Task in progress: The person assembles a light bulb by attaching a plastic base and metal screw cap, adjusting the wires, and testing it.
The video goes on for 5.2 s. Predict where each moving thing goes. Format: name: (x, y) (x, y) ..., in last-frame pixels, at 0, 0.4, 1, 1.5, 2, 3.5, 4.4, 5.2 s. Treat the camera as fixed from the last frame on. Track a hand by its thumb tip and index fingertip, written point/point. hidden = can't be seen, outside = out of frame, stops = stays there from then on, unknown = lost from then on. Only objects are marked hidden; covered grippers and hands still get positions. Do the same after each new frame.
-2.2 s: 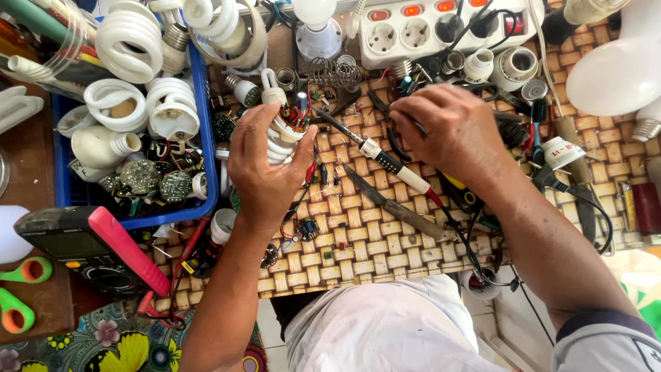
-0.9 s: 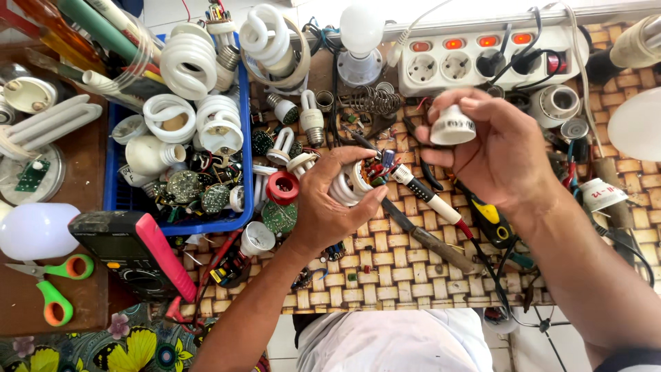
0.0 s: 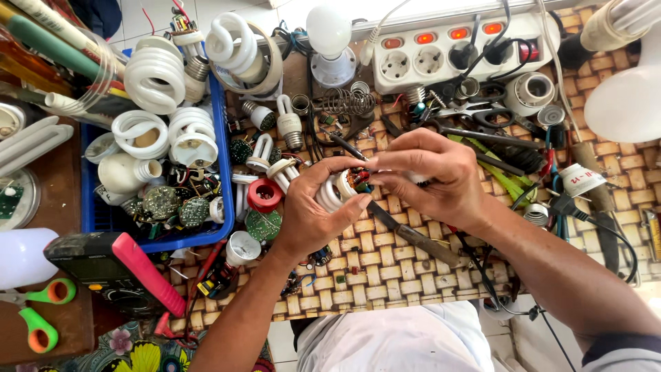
white spiral bulb with circuit board: (341, 187) (339, 183) (345, 185) (345, 188) (344, 188) (325, 192) (341, 192) (342, 190)
white plastic bulb base: (415, 174) (417, 131) (393, 144) (378, 156) (377, 159) (406, 156) (378, 158) (371, 165)
left hand: (367, 197)/(363, 164) (367, 195)/(351, 158) (373, 190)/(348, 159) (374, 190)/(346, 166) (371, 189)/(344, 168) (359, 192)/(319, 172) (370, 193)/(341, 169) (371, 191)/(343, 168)
right hand: (375, 181)/(372, 163) (427, 128)/(402, 100) (398, 149)/(392, 129) (385, 161)/(377, 141) (386, 155)/(380, 140) (419, 127)/(379, 151) (384, 166)/(371, 143) (374, 183)/(363, 150)

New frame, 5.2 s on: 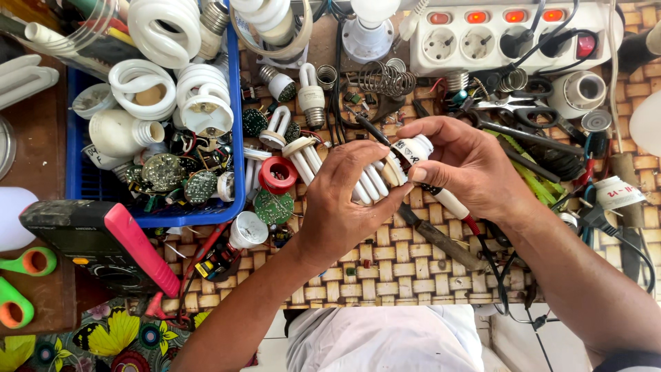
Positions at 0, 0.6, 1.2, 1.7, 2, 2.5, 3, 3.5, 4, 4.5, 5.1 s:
white spiral bulb with circuit board: (377, 178) (375, 175) (387, 190) (390, 193) (391, 195) (395, 197) (397, 196) (398, 194) (394, 195) (388, 189) (364, 175)
white plastic bulb base: (412, 152) (407, 158) (408, 164) (408, 166) (409, 167) (410, 168) (411, 167) (412, 167) (411, 167) (406, 170) (390, 159)
left hand: (408, 182)/(383, 153) (411, 185)/(371, 149) (414, 197)/(388, 168) (416, 201)/(389, 172) (418, 200)/(392, 174) (417, 201)/(397, 177) (415, 203)/(400, 179) (407, 199)/(400, 180) (407, 196)/(397, 178) (413, 189)/(395, 163) (402, 182)/(373, 148)
right hand: (412, 173)/(401, 134) (416, 162)/(393, 139) (423, 155)/(396, 146) (421, 154)/(392, 149) (420, 152)/(392, 153) (418, 151)/(392, 156) (420, 147)/(394, 155) (420, 147)/(394, 155) (419, 148)/(395, 157) (415, 152)/(407, 149) (409, 193)/(401, 153)

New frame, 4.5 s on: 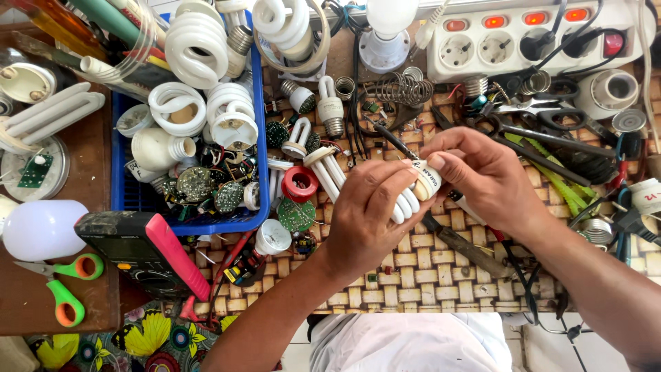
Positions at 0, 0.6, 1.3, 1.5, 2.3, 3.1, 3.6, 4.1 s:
white spiral bulb with circuit board: (408, 197) (384, 184) (402, 188) (404, 190) (416, 196) (399, 181) (408, 202) (417, 217)
white plastic bulb base: (426, 178) (410, 168) (420, 166) (421, 166) (431, 165) (422, 161) (420, 172) (424, 181)
left hand: (433, 197)/(414, 172) (422, 190)/(392, 158) (394, 180)/(399, 157) (404, 179)/(400, 158) (411, 180)/(418, 146) (417, 184)/(406, 142) (402, 179)/(399, 156) (417, 190)/(412, 162)
right hand: (434, 159)/(426, 157) (429, 200)/(420, 161) (430, 193)/(423, 156) (422, 193)/(423, 154) (440, 192)/(423, 150) (430, 180)/(424, 153) (434, 192)/(413, 159) (436, 202)/(407, 167)

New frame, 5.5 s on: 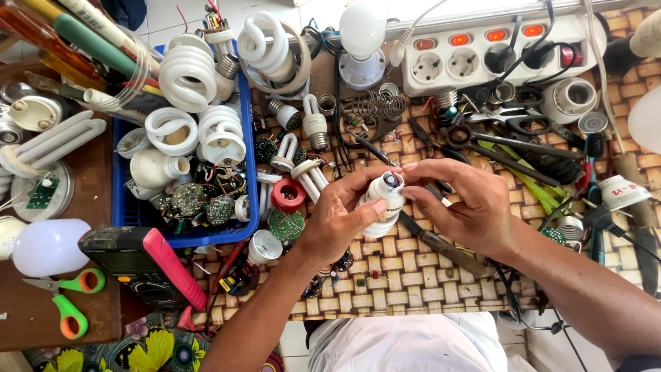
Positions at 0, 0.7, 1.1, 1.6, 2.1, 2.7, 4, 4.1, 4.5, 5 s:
white spiral bulb with circuit board: (379, 217) (367, 203) (366, 202) (362, 197) (368, 201) (370, 199) (390, 215) (391, 215) (388, 217) (377, 221)
left hand: (385, 206)/(396, 172) (394, 210)/(392, 169) (397, 210)/(390, 172) (403, 210)/(386, 166) (402, 205)/(395, 168) (400, 204)/(392, 169) (385, 190)/(397, 156) (384, 190)/(398, 157) (379, 190)/(394, 159) (382, 192)/(397, 171)
right hand: (407, 184)/(409, 169) (409, 182)/(411, 177) (409, 180)/(410, 179) (410, 182)/(411, 182) (410, 181)/(411, 182) (411, 180)/(411, 185) (408, 188)/(404, 185) (408, 187)/(407, 184) (404, 189)/(402, 188) (406, 220)/(391, 210)

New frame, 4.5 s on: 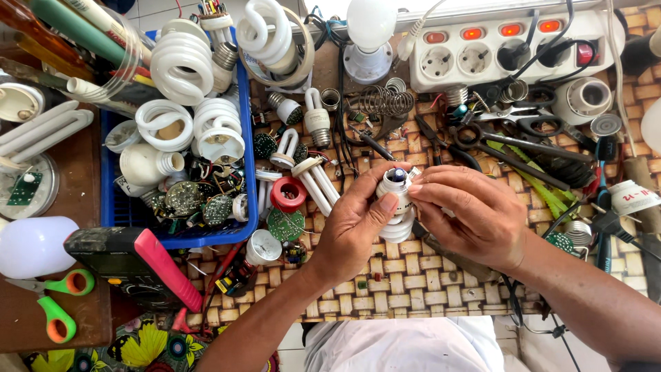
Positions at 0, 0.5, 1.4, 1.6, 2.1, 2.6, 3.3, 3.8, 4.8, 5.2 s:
white spiral bulb with circuit board: (397, 221) (385, 225) (382, 221) (376, 213) (367, 201) (372, 211) (368, 213) (343, 199) (349, 198) (352, 192)
white plastic bulb base: (395, 188) (385, 194) (390, 199) (389, 200) (377, 189) (382, 198) (379, 198) (355, 181) (361, 180) (367, 173)
black-handled pliers: (434, 141) (434, 141) (434, 141) (434, 141) (442, 148) (460, 152) (495, 159) (429, 171) (421, 168) (428, 163)
left hand: (388, 193)/(404, 160) (391, 195)/(406, 173) (396, 202)/(404, 180) (403, 204)/(406, 187) (390, 189)/(388, 173) (396, 198)/(395, 178) (393, 198)/(393, 179) (367, 179)/(365, 160) (375, 179)/(375, 160) (381, 172)/(379, 151)
right hand: (415, 193)/(414, 192) (417, 226)/(401, 216) (417, 181)/(417, 177) (419, 178)/(418, 177) (430, 172)/(461, 179) (479, 151)/(505, 168) (543, 140)/(547, 184) (422, 178)/(437, 180) (419, 171)/(440, 180) (428, 166)/(443, 184)

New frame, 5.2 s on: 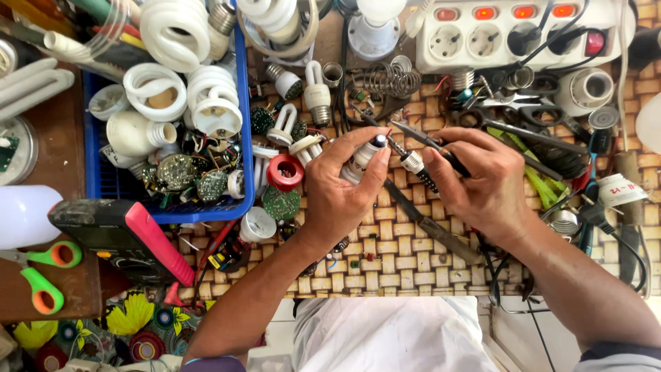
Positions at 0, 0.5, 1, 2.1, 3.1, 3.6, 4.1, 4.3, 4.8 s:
white spiral bulb with circuit board: (354, 172) (358, 174) (351, 172) (358, 146) (367, 172) (369, 174) (368, 171) (368, 174) (363, 176)
white plastic bulb base: (370, 153) (368, 153) (362, 154) (364, 122) (382, 154) (383, 156) (390, 156) (388, 155) (386, 160)
black-handled pliers: (434, 146) (444, 142) (449, 127) (454, 137) (454, 137) hidden hidden hidden hidden
metal screw cap: (401, 65) (401, 65) (401, 65) (401, 60) (447, 114) (443, 119) (446, 114) (441, 120) (426, 134)
left hand: (385, 152)/(384, 130) (384, 154)/(386, 137) (377, 155)/(372, 143) (374, 122)/(376, 107) (397, 161)/(395, 137) (394, 163)/(401, 138) (403, 168)/(400, 142) (399, 166)/(391, 134) (403, 166)/(384, 138)
right hand: (431, 148)/(443, 167) (436, 142)/(450, 174) (440, 146)/(468, 144) (408, 61)/(395, 61) (468, 105)/(438, 97) (466, 118)/(429, 104) (466, 113)/(432, 101) (462, 117)/(424, 106) (443, 135)/(417, 119)

